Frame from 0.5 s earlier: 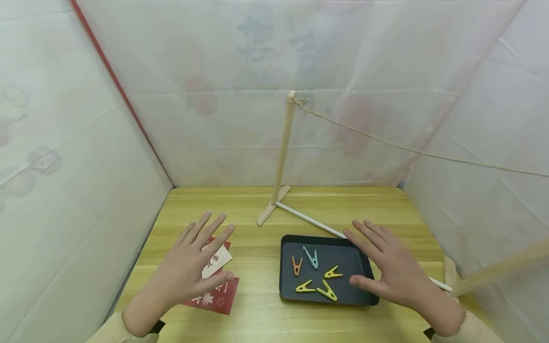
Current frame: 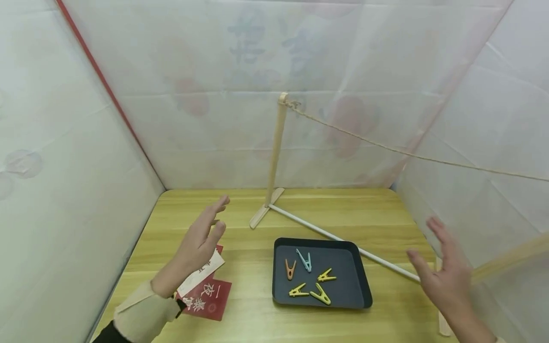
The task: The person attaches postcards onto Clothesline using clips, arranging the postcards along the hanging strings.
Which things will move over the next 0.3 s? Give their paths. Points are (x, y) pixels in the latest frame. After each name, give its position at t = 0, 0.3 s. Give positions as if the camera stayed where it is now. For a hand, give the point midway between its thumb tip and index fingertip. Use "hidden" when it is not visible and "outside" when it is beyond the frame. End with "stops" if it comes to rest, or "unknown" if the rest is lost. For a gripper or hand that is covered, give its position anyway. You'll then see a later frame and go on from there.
left hand: (228, 210) (233, 183)
right hand: (429, 238) (501, 257)

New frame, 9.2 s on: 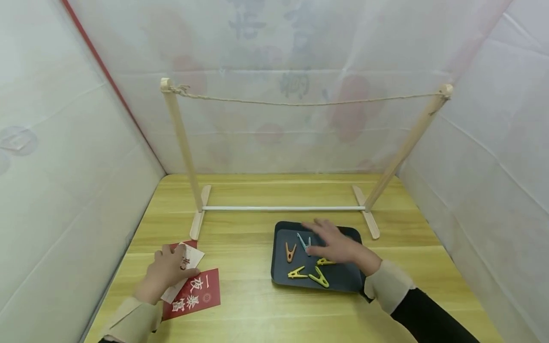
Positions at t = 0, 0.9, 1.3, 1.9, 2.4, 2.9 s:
cream postcard with red lettering: (183, 270) (196, 277) (198, 283) (207, 265) (222, 245) (222, 227)
bright yellow clip: (297, 273) (297, 273) (299, 278) (300, 261) (300, 253) (299, 246)
left hand: (192, 264) (209, 266) (210, 265) (210, 242) (208, 226) (208, 212)
right hand: (309, 238) (303, 279) (308, 283) (308, 265) (307, 250) (300, 243)

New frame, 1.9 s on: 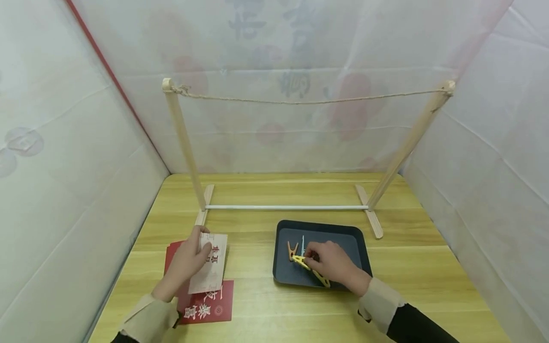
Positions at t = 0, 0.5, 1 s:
cream postcard with red lettering: (208, 263) (223, 243) (222, 226)
bright yellow clip: (300, 260) (301, 252) (299, 245)
left hand: (211, 241) (209, 225) (208, 211)
right hand: (309, 264) (308, 249) (301, 242)

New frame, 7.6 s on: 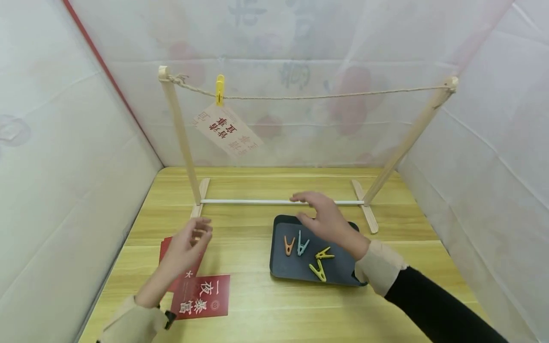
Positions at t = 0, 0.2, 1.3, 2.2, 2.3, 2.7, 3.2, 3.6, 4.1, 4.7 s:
red postcard reading 一夜暴富: (201, 296) (201, 296) (208, 293) (217, 282) (221, 278) (228, 258) (234, 241) (239, 225) (241, 208) (246, 189)
pale yellow clip: (318, 272) (318, 272) hidden (317, 271) (317, 271) (316, 268) (313, 272) (314, 264) (313, 251) (307, 227)
left hand: (212, 229) (218, 257) (226, 284) (222, 261) (223, 258) (221, 240) (224, 227) (220, 220) (220, 208) (224, 187)
right hand: (296, 207) (298, 236) (315, 272) (314, 267) (315, 266) (314, 270) (309, 278) (310, 260) (311, 250) (305, 226)

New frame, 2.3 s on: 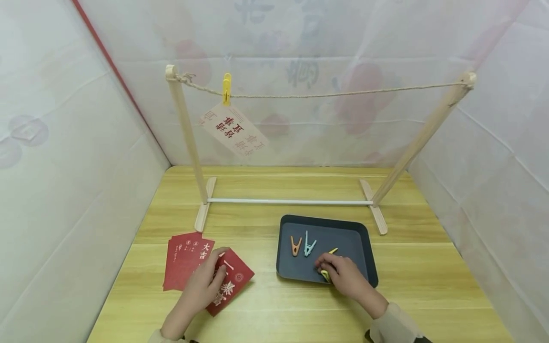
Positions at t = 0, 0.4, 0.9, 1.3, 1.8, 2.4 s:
red postcard reading 一夜暴富: (226, 281) (234, 260) (240, 243) (246, 227) (247, 209) (253, 189)
pale yellow clip: (325, 275) (325, 272) (321, 276) (322, 268) (322, 255) (316, 229)
left hand: (229, 260) (227, 242) (230, 229) (226, 221) (226, 209) (230, 188)
right hand: (323, 270) (322, 274) (317, 283) (318, 264) (319, 254) (313, 229)

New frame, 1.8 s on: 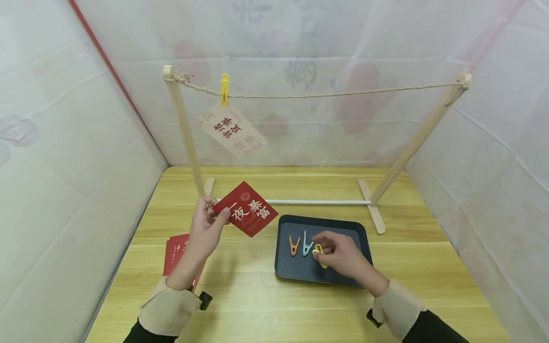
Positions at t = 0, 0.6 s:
red postcard reading 一夜暴富: (245, 209) (251, 189)
pale yellow clip: (320, 254) (314, 229)
left hand: (225, 209) (229, 188)
right hand: (317, 253) (311, 229)

